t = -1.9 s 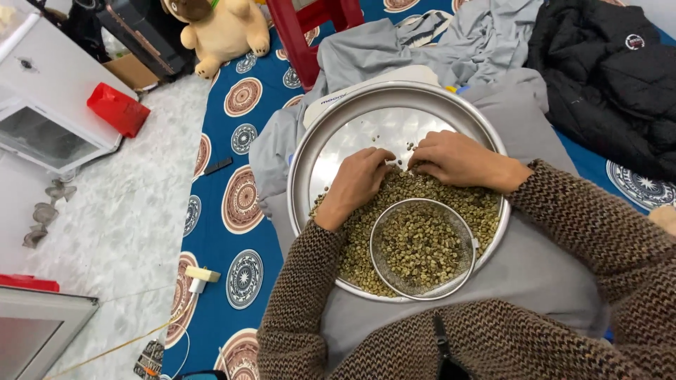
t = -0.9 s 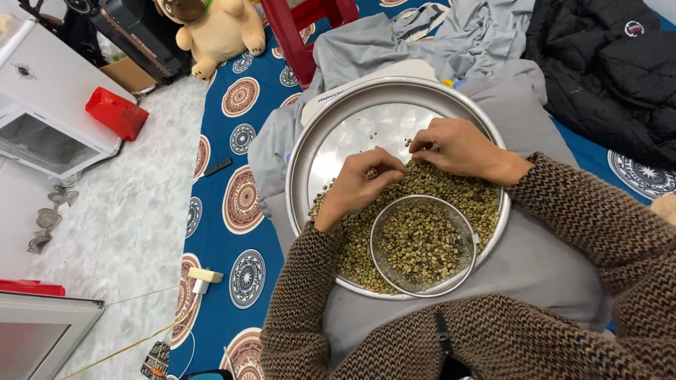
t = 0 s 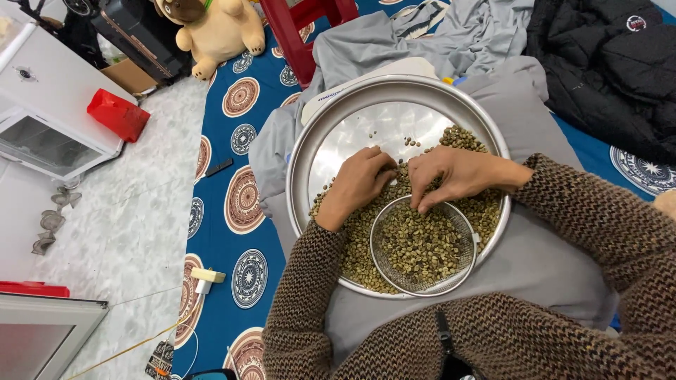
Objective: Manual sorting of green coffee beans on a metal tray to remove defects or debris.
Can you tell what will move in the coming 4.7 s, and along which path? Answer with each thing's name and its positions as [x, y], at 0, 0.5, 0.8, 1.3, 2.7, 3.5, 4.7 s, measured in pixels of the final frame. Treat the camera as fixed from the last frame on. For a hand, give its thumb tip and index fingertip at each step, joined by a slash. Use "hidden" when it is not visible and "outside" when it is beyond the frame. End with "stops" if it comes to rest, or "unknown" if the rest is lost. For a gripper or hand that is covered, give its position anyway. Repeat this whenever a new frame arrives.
left hand: [392, 173]/[391, 167] [390, 165]/[391, 163] [389, 161]/[390, 160] [391, 166]/[387, 165] [387, 162]/[393, 159] [412, 183]/[413, 178] [380, 168]/[384, 142]
right hand: [423, 209]/[418, 211] [417, 197]/[410, 203] [415, 160]/[412, 157] [418, 178]/[407, 165] [417, 164]/[414, 157] [418, 162]/[418, 158] [407, 158]/[399, 136]

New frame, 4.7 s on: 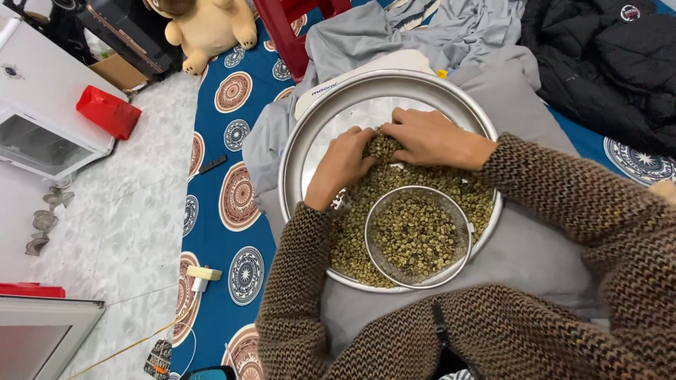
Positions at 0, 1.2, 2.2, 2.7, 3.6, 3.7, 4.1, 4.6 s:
left hand: [373, 163]/[376, 137] [367, 139]/[369, 139] [393, 167]/[396, 165] [385, 161]/[377, 142] [362, 144]/[364, 142] [362, 144]/[365, 140] [375, 151]/[375, 150] [378, 153]/[376, 150]
right hand: [399, 152]/[391, 131] [387, 170]/[375, 160] [395, 143]/[394, 134] [396, 163]/[385, 148] [396, 142]/[406, 133] [396, 140]/[406, 133] [395, 144]/[393, 138] [401, 138]/[398, 137]

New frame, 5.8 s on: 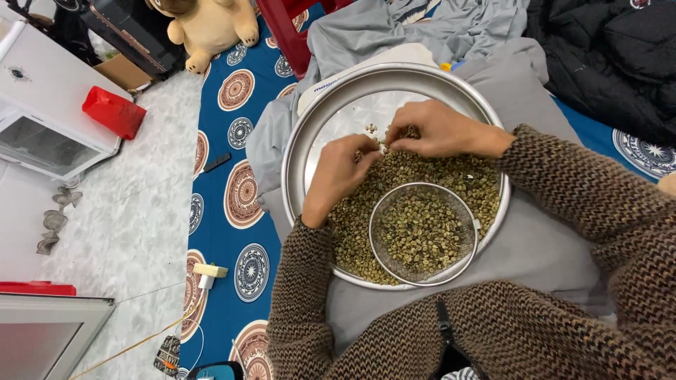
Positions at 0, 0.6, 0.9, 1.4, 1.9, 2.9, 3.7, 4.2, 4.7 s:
left hand: [379, 157]/[378, 149] [386, 144]/[381, 141] [381, 144]/[383, 141] [379, 142]/[380, 140] [427, 200]/[432, 195] [384, 156]/[384, 151] [378, 146]/[375, 140] [376, 144]/[371, 143] [373, 142]/[376, 138]
right hand: [395, 149]/[393, 144] [398, 140]/[399, 129] [398, 140]/[400, 132] [394, 134]/[397, 129] [398, 137]/[398, 134] [402, 159]/[395, 139] [402, 133]/[401, 126] [401, 135]/[403, 131] [407, 196]/[408, 191]

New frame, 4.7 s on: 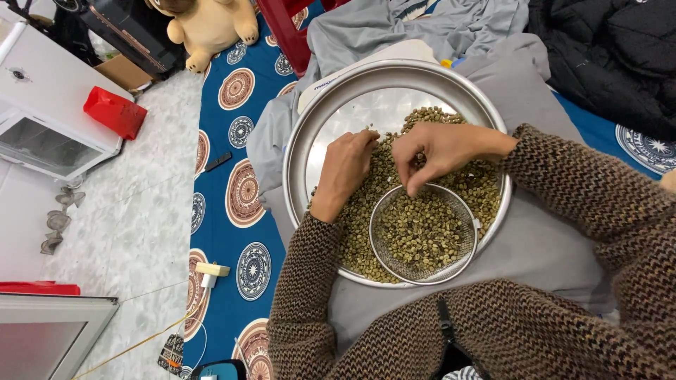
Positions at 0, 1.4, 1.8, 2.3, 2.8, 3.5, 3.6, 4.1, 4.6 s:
pile of green coffee beans: [394, 175] [409, 169] [404, 173] [403, 174] [403, 172] [407, 167] [406, 167] [406, 167] [404, 172]
left hand: [373, 141]/[376, 137] [422, 203]/[417, 200] [374, 150]/[374, 131] [386, 151]/[385, 146] [386, 138]/[381, 137] [423, 208]/[420, 202] [422, 207]/[421, 201] [421, 209]/[420, 205] [381, 151]/[376, 152]
right hand: [407, 195]/[408, 190] [402, 154]/[392, 140] [401, 136]/[406, 129] [407, 146]/[397, 129] [401, 136]/[402, 130] stops

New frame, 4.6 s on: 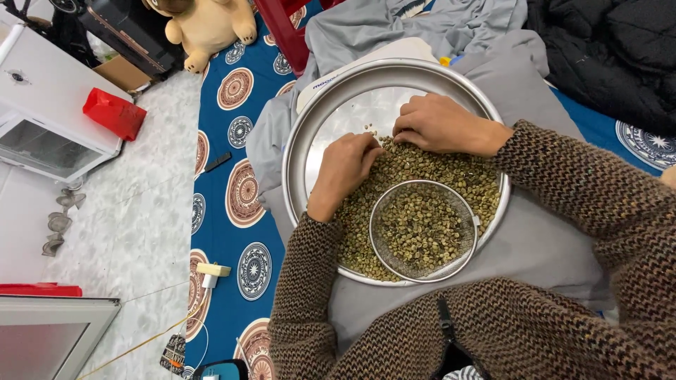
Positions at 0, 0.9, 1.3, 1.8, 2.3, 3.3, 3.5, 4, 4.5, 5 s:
pile of green coffee beans: [402, 171] [402, 172] [402, 171] [402, 172] [407, 163] [406, 173] [418, 168] [402, 172] [392, 178] [399, 175]
left hand: [380, 150]/[374, 151] [381, 153]/[379, 151] [379, 148]/[383, 145] [379, 146]/[384, 143] [429, 200]/[430, 198] [398, 160]/[394, 156] [416, 190]/[419, 184] [385, 164]/[381, 157] [378, 153]/[378, 150] [374, 147]/[383, 141]
right hand: [399, 138]/[401, 130] [400, 144]/[400, 136] [400, 137]/[398, 133] [399, 140]/[396, 137] [400, 143]/[396, 137] [401, 147]/[401, 141] [399, 145]/[401, 141] [398, 146]/[395, 143] [420, 198]/[415, 195] [403, 170]/[390, 148]

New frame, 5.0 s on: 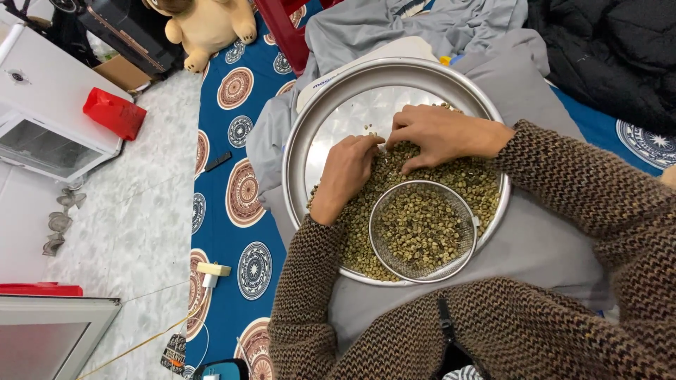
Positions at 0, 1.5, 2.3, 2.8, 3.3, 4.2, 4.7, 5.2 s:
pile of green coffee beans: [399, 174] [403, 169] [402, 167] [400, 168] [401, 169] [419, 166] [403, 166] [403, 167]
left hand: [374, 147]/[383, 141] [376, 154]/[378, 136] [376, 135]/[368, 135] [382, 138]/[375, 142] [386, 138]/[385, 143] [410, 164]/[417, 160] [384, 155]/[398, 112] [345, 150]/[352, 129]
right hand: [403, 169]/[390, 147] [403, 137]/[388, 123] [393, 132]/[399, 126] [394, 132]/[398, 129] [395, 141]/[389, 130] [396, 145]/[391, 131] [391, 136]/[384, 115] [401, 149]/[398, 115]

